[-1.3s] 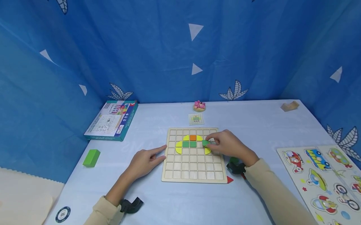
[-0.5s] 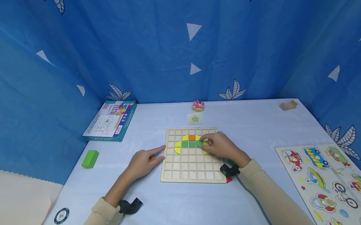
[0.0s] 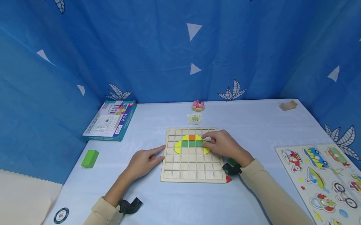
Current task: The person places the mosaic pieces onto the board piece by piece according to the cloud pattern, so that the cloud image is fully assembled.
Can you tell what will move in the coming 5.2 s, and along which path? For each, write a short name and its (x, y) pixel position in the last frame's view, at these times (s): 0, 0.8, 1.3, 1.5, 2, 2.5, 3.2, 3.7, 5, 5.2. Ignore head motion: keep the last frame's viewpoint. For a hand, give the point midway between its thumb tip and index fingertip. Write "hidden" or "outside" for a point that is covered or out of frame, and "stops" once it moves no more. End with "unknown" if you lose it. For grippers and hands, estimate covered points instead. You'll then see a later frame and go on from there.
green square tile: hidden (236, 157) (236, 157) (236, 156) (231, 151) (226, 144) (203, 144) (187, 150) stops
right hand: (202, 143) (233, 148) (236, 157) (236, 157) (233, 153) (226, 146) (203, 146) (187, 153) (189, 154) (204, 154)

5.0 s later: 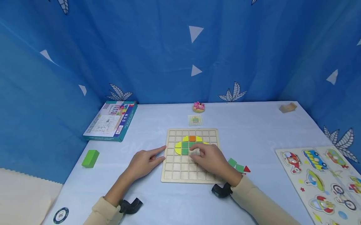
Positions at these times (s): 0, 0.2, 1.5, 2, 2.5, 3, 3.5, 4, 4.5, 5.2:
green square tile: (232, 162) (232, 163) (232, 163) (232, 163) (230, 162) (217, 164) (206, 158) (194, 152) stops
right hand: (190, 155) (204, 155) (234, 166) (234, 167) (232, 166) (218, 167) (206, 160) (194, 155) stops

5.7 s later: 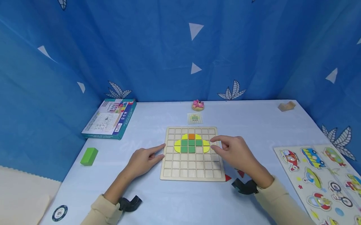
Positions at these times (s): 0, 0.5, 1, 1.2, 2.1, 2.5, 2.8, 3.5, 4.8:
green square tile: (239, 166) (239, 166) (238, 166) (238, 166) (220, 161) (207, 154) (200, 151) stops
right hand: (211, 147) (239, 165) (238, 170) (236, 170) (219, 163) (205, 158) (198, 155) (198, 151) (223, 156)

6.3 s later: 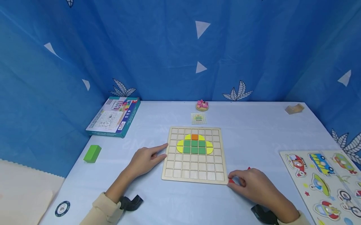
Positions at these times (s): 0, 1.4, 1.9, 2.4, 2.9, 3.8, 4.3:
red triangle tile: (231, 181) (189, 158) stops
right hand: (228, 185) (185, 162) (184, 160) (184, 161) (184, 161) (199, 155) (241, 165)

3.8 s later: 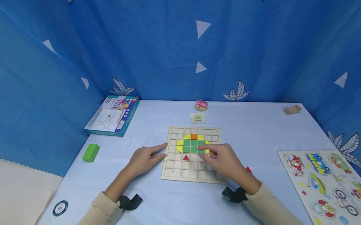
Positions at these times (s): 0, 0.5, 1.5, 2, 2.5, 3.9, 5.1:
red triangle tile: (249, 169) (248, 170) (248, 170) (247, 170) (246, 169) (202, 161) (194, 158)
right hand: (198, 155) (240, 164) (250, 173) (248, 173) (247, 172) (202, 165) (194, 160)

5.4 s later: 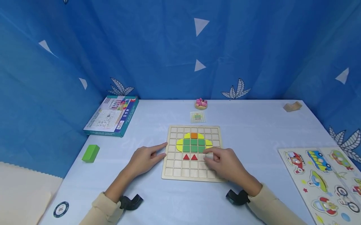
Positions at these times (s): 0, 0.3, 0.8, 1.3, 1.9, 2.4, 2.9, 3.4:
red triangle tile: (245, 176) (245, 176) (245, 176) (244, 175) (239, 174) (232, 170) (216, 160) (202, 158)
right hand: (203, 159) (221, 170) (243, 177) (243, 178) (239, 177) (231, 172) (214, 164) (201, 160)

